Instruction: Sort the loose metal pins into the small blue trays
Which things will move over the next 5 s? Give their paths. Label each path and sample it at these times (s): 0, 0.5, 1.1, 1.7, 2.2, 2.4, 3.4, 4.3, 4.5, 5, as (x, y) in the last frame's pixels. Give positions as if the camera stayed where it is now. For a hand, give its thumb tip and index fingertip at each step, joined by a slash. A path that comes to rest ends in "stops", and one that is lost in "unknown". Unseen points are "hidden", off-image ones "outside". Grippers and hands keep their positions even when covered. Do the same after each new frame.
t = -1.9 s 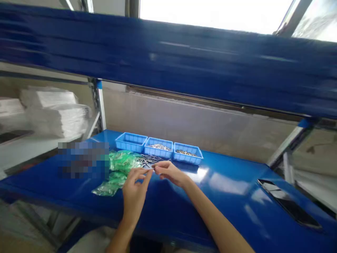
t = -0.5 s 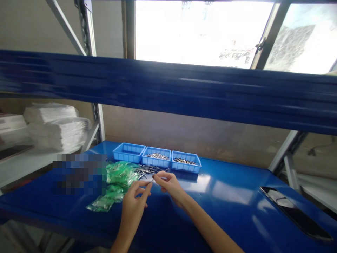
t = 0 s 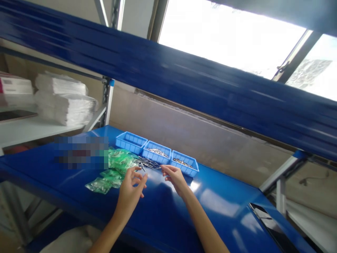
thin metal pin: (160, 167) (164, 158) hidden hidden hidden hidden hidden hidden hidden hidden
thin metal pin: hidden hidden (163, 170) (155, 175) (153, 173) (154, 175) (155, 172) (154, 165) hidden hidden
left hand: (148, 175)/(141, 168) (149, 179)/(145, 172) (150, 180)/(147, 176) (150, 177)/(147, 170) (148, 175)/(146, 179) (150, 177)/(148, 180) (146, 176)/(145, 174) (147, 179)/(148, 176) (146, 179)/(147, 176) (148, 180)/(149, 178)
right hand: (162, 166)/(160, 168) (164, 160)/(163, 157) (166, 172)/(164, 169) (157, 175)/(155, 177) (158, 171)/(156, 177) (157, 172)/(154, 175) (156, 174)/(155, 175) (154, 166)/(155, 166) (149, 173)/(152, 163) (155, 168)/(153, 166)

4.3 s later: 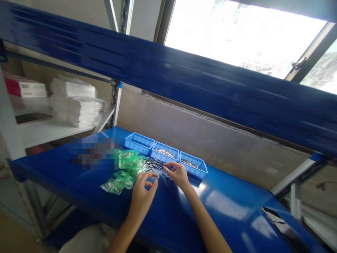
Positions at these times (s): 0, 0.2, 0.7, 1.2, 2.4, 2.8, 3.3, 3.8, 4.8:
thin metal pin: hidden hidden (162, 167) (166, 163) (193, 181) (188, 182) (190, 186) (181, 184) (176, 179)
left hand: (157, 180)/(158, 177) (156, 180)/(157, 177) (158, 181)/(158, 179) (158, 181)/(157, 176) (158, 179)/(158, 178) (159, 178)/(160, 181) (163, 183)/(162, 185) (173, 188)/(172, 186) (184, 187)/(180, 190)
right hand: (163, 167)/(164, 167) (158, 174)/(160, 164) (163, 169)/(162, 167) (168, 165)/(166, 162) (194, 181)/(190, 180) (188, 183)/(186, 184) (190, 186)/(187, 185) (182, 182)/(180, 187) (179, 176)/(175, 181)

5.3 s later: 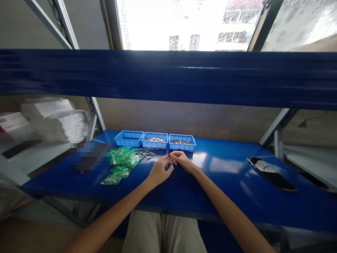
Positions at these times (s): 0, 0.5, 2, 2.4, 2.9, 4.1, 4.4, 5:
thin metal pin: (169, 157) (169, 154) (167, 146) (166, 144) (163, 145) hidden hidden hidden
left hand: (172, 164)/(173, 168) (167, 157)/(169, 159) (168, 149)/(168, 150) (167, 146)/(166, 146) (162, 143)/(161, 144) (151, 139)/(152, 139) (151, 139)/(152, 137) (159, 141)/(160, 144)
right hand: (169, 156)/(170, 160) (173, 154)/(171, 155) (168, 147)/(167, 147) (168, 144)/(167, 145) (166, 147)/(165, 148) (160, 153)/(161, 151) (156, 162)/(156, 155) (158, 159)/(159, 152)

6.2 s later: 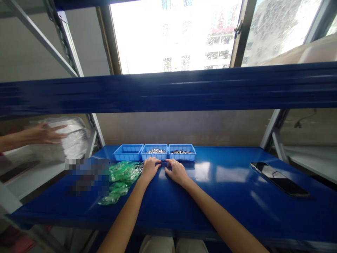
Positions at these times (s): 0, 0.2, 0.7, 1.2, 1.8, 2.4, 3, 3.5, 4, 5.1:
thin metal pin: (164, 162) (164, 162) (164, 164) (165, 159) (167, 155) (165, 157) (165, 159) (167, 156) (165, 159) hidden
left hand: (160, 164)/(163, 163) (161, 164)/(162, 162) (161, 164)/(162, 164) (163, 159)/(162, 159) (164, 156)/(162, 156) (164, 154)/(162, 156) (165, 156)/(163, 157) (167, 158)/(166, 157) (166, 158)/(164, 158) (160, 153)/(159, 152)
right hand: (167, 167)/(165, 161) (167, 168)/(166, 160) (167, 168)/(166, 163) (168, 159)/(168, 161) (170, 155)/(170, 158) (168, 159)/(169, 160) (166, 161)/(166, 161) (168, 156)/(168, 157) (166, 161)/(166, 161) (164, 168)/(162, 165)

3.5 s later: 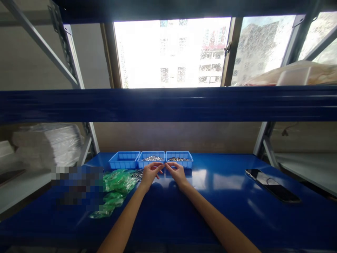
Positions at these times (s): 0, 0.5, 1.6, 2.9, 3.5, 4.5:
thin metal pin: hidden hidden hidden (158, 178) (159, 175) (163, 165)
left hand: (164, 165)/(163, 165) (163, 165)/(161, 165) (157, 161)/(156, 160) (158, 165)/(160, 170) (156, 174)/(158, 174) (162, 165)/(161, 166)
right hand: (165, 164)/(165, 165) (164, 169)/(163, 169) (161, 176)/(159, 173) (159, 180)/(156, 177) (163, 177)/(163, 175) (165, 166)/(165, 168)

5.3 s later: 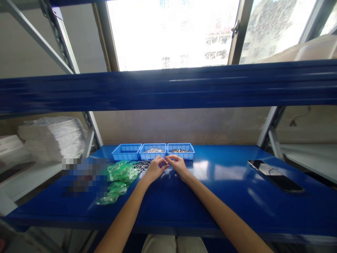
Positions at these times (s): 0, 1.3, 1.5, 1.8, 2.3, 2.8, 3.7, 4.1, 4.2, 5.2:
thin metal pin: hidden hidden hidden hidden hidden hidden hidden (163, 168) (163, 167) (165, 158)
left hand: (169, 165)/(166, 165) (156, 151)/(158, 151) (160, 152)/(160, 152) (163, 156)/(162, 154) (161, 155)/(160, 154) (156, 152)/(155, 155) (153, 149)/(156, 152) (151, 151)/(155, 149) (150, 151)/(154, 149) (162, 156)/(161, 157)
right hand: (165, 157)/(165, 159) (167, 156)/(166, 156) (167, 155)/(166, 156) (166, 157)/(165, 159) (164, 163)/(162, 163) (161, 172)/(158, 168) (154, 178)/(151, 172) (164, 167)/(163, 168) (165, 167)/(164, 168) (166, 158)/(166, 159)

